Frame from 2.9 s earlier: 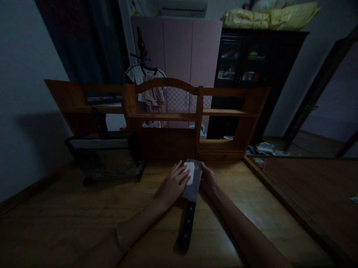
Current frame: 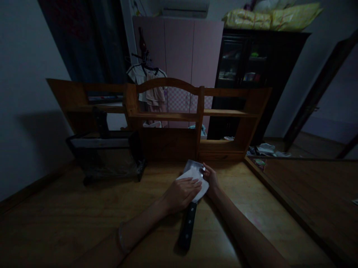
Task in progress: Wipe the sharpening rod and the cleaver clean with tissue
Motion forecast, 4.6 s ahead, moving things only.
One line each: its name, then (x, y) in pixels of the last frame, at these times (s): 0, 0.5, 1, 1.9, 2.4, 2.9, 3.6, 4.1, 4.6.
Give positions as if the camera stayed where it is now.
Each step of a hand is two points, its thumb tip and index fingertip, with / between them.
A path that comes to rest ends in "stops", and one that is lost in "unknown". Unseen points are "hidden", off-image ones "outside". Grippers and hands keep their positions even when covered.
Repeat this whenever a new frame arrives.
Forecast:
steel cleaver with black handle: (192, 195) (192, 195) (192, 195) (192, 195) (194, 196) (198, 190) (197, 190) (197, 191) hidden
white tissue: (195, 182) (195, 183) (195, 188) (196, 184) (195, 177) (200, 189) (202, 201) (196, 188) (203, 196)
left hand: (197, 193)/(206, 190) (197, 195)/(206, 189) (198, 199)/(204, 192) (200, 194)/(206, 185) (194, 186)/(201, 174) (198, 199)/(208, 188) (201, 208)/(211, 203) (192, 191)/(200, 185) (198, 199)/(209, 195)
right hand: (203, 165)/(201, 169) (202, 165)/(200, 170) (205, 164)/(200, 168) (204, 164)/(200, 170) (201, 165)/(194, 167) (210, 160)/(204, 164) (208, 162)/(205, 164) (207, 162)/(204, 164) unknown

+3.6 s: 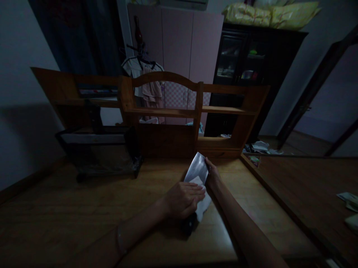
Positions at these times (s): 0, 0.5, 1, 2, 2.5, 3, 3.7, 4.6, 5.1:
white tissue: (199, 197) (193, 185) (200, 192) (199, 182) (202, 185) (201, 183) (201, 192) (201, 188) (201, 188)
left hand: (198, 203)/(208, 198) (190, 187)/(198, 182) (195, 195)/(206, 191) (196, 188)/(205, 180) (202, 194)/(209, 182) (200, 190)/(206, 181) (198, 192)/(206, 187) (200, 192)/(206, 183) (199, 191)/(202, 184)

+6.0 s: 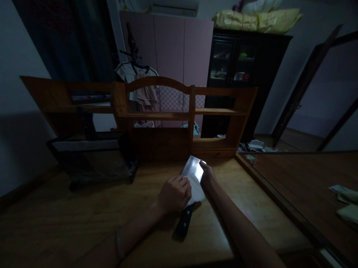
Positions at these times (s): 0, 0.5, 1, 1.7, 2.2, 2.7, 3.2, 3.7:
white tissue: (194, 191) (190, 193) (196, 200) (192, 206) (183, 201) (185, 199) (193, 193) (194, 203)
left hand: (191, 189)/(191, 188) (188, 187)/(185, 191) (194, 197)/(199, 195) (189, 193)/(198, 191) (180, 194)/(188, 192) (183, 188)/(191, 191) (190, 194)/(201, 192) (191, 195)/(201, 197)

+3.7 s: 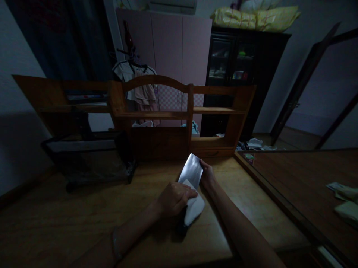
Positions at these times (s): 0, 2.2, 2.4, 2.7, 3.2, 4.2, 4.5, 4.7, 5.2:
white tissue: (193, 203) (196, 182) (193, 181) (186, 184) (182, 189) (185, 195) (188, 197) (192, 202) (188, 203)
left hand: (189, 194)/(199, 196) (190, 192)/(200, 181) (189, 191)/(197, 180) (183, 185)/(187, 184) (177, 183)/(181, 188) (180, 187)/(187, 192) (183, 189)/(192, 195) (186, 189)/(196, 196) (181, 189)/(191, 196)

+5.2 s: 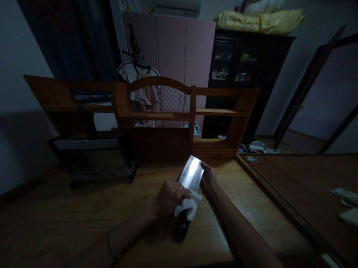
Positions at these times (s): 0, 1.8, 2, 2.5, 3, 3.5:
white tissue: (189, 204) (200, 166) (193, 161) (200, 178) (196, 166) (193, 163)
left hand: (182, 190)/(192, 197) (203, 170)/(206, 163) (193, 166)/(197, 161) (197, 183)/(206, 176) (196, 172)/(200, 165) (193, 169)/(196, 162)
right hand: (201, 163)/(198, 163) (210, 159)/(203, 159) (209, 160)/(200, 160) stops

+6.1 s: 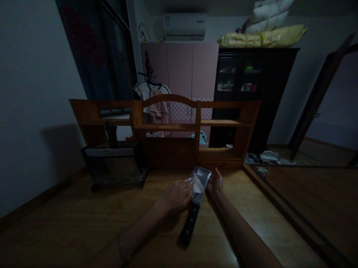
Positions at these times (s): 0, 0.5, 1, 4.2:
white tissue: (195, 185) (204, 203) (189, 197) (184, 186)
left hand: (193, 192)/(197, 186) (198, 208)/(208, 201) (184, 203)/(195, 196) (185, 183)/(188, 180)
right hand: (214, 169)/(209, 173) (211, 170)/(209, 173) (206, 170)/(201, 171) unknown

